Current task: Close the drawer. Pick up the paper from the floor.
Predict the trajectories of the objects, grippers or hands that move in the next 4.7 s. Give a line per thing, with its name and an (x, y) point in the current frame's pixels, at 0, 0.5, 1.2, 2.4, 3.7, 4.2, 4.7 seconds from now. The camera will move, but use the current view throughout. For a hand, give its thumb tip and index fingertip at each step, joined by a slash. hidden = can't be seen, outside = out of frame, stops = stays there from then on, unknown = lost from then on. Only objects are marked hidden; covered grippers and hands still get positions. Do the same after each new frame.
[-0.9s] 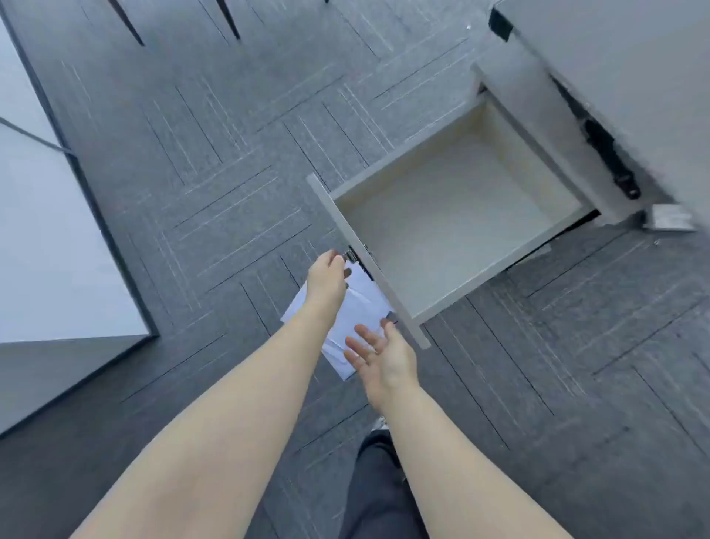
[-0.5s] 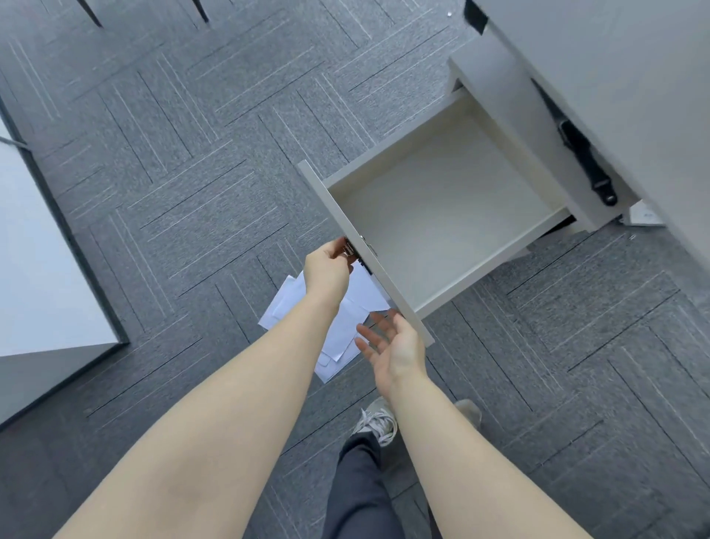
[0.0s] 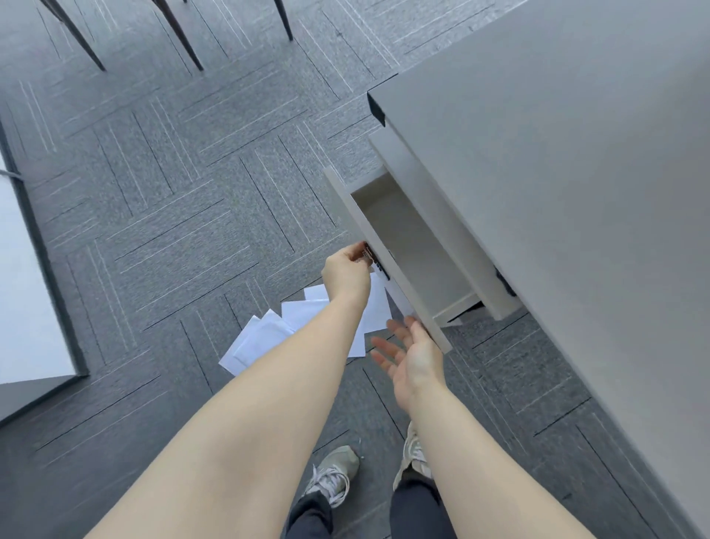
grey cabinet drawer: (397, 253) (448, 214) (420, 228) stops
stack of white paper: (283, 331) (283, 331) (283, 331) (277, 379) (319, 326) (269, 338) outside
left hand: (366, 266)/(373, 243) (413, 241)/(417, 222) (409, 229)/(405, 241) (270, 387)/(266, 391) (318, 335)/(317, 348) (281, 367)/(276, 357) outside
right hand: (411, 322)/(401, 318) (459, 290)/(448, 284) (446, 292)/(438, 284) (294, 362)/(300, 361) (331, 305)/(327, 303) (305, 327)/(292, 324) (610, 11)/(648, 101)

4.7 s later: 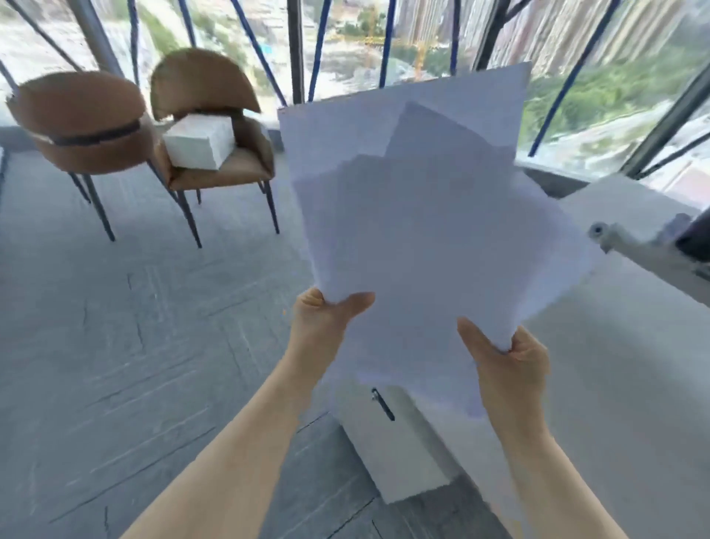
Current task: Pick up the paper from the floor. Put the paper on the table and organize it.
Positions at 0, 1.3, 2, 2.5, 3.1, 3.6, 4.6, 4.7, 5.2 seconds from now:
stack of white paper: (422, 239) outside outside outside outside outside outside (702, 323) (680, 319)
single white paper sheet: hidden hidden (629, 400) (531, 450) (522, 447) (560, 374) hidden hidden hidden
left hand: (372, 303)/(372, 289) (687, 263)/(667, 258) (583, 297)/(588, 288) (517, 386)/(495, 324) (492, 375)/(474, 355) (557, 305)/(538, 305) (595, 297)/(591, 286) (579, 320)/(574, 305) (560, 324)/(566, 315)
right hand: (465, 324)/(490, 358) outside outside outside outside outside outside (704, 402)/outside (686, 409)/(680, 404)

